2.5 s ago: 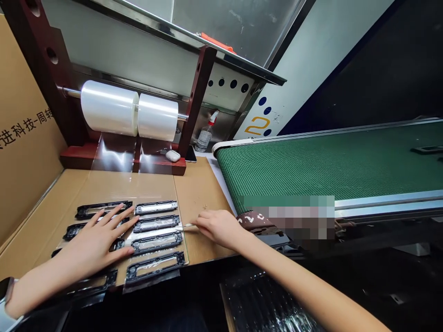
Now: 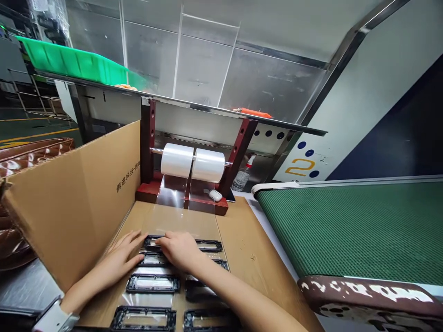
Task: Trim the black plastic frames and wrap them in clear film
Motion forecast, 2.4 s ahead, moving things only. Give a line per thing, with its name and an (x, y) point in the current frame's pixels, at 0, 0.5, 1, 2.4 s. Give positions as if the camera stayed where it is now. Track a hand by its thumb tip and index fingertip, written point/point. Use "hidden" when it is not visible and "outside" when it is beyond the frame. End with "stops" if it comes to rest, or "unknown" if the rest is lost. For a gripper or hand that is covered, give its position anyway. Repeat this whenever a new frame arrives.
white utility knife: (155, 243) (165, 246) (199, 247) (176, 267)
left hand: (142, 250)/(147, 232) (143, 254)/(146, 234) (141, 253)/(145, 233) (130, 273)/(138, 249)
right hand: (162, 245)/(157, 242) (174, 247)/(169, 245) (206, 248)/(203, 249) (186, 270)/(183, 268)

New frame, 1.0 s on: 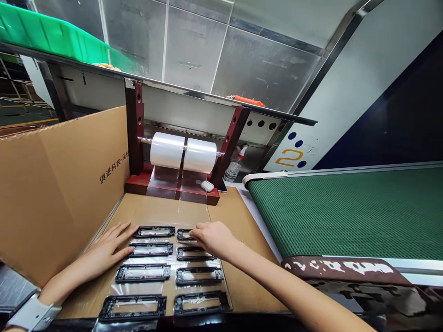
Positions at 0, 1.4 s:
white utility knife: (190, 236) (167, 256)
left hand: (132, 245)/(136, 226) (120, 265)/(129, 241)
right hand: (197, 237)/(194, 238) (176, 259)/(174, 257)

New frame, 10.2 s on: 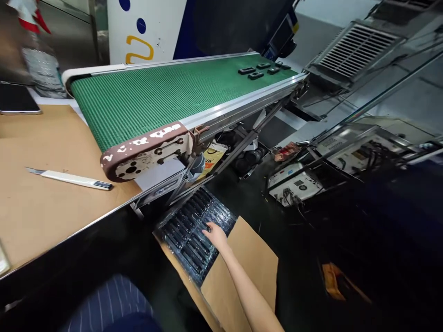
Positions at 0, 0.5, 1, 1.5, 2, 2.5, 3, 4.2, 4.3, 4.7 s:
black plastic frame: (206, 229) (206, 247) hidden hidden hidden hidden hidden hidden hidden hidden
right hand: (204, 231)/(205, 225) (206, 246)/(212, 239) (77, 278)/(71, 257) unknown

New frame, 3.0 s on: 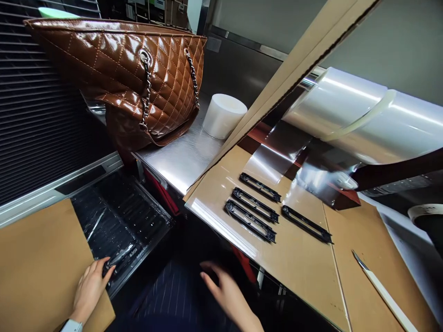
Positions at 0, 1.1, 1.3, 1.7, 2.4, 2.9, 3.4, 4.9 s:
black plastic frame: (255, 205) (255, 205) (255, 205) (255, 205) (255, 205) (255, 205) (256, 210) (90, 255)
black plastic frame: (250, 221) (250, 225) (248, 241) (216, 285) (123, 253) hidden hidden hidden
right hand: (204, 271)/(201, 264) (272, 249)/(272, 233) (273, 275)/(274, 263) outside/(248, 293) (209, 292)/(205, 263) (245, 280)/(237, 260) (277, 229)/(278, 214) (215, 284)/(210, 260)

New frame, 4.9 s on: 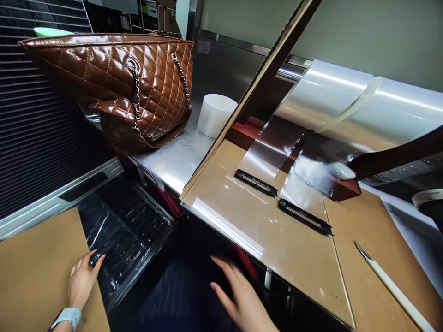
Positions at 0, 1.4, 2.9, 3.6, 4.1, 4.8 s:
black plastic frame: (305, 218) (307, 214) (325, 235) (336, 229) (332, 224) (322, 222)
left hand: (102, 254)/(95, 251) (242, 217)/(244, 210) (278, 218)/(274, 209) (294, 209)/(307, 216) (296, 207)/(305, 211) (298, 202)/(301, 198)
right hand: (215, 281)/(210, 258) (321, 226)/(317, 202) (343, 253)/(345, 224) (368, 253)/(376, 221) (360, 244)/(374, 219) (344, 238)/(355, 218)

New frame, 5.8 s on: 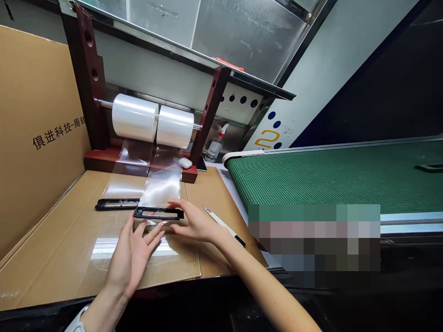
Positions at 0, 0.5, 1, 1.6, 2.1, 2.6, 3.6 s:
black plastic frame: (119, 204) (119, 204) (119, 204) (119, 204) (119, 204) (118, 203) (96, 221)
black plastic frame: (159, 214) (161, 215) (163, 219) (167, 270) (163, 257) stops
left hand: (139, 215)/(145, 206) (130, 216)/(129, 207) (129, 213)/(129, 202) (63, 242)/(69, 227) (35, 253)/(52, 240) (69, 218)/(78, 208) (79, 223)/(93, 218)
right hand: (172, 227)/(167, 204) (175, 221)/(167, 202) (171, 223)/(167, 204) (179, 276)/(175, 251) (135, 223)/(130, 200) (126, 213)/(122, 191) (109, 232)/(105, 204)

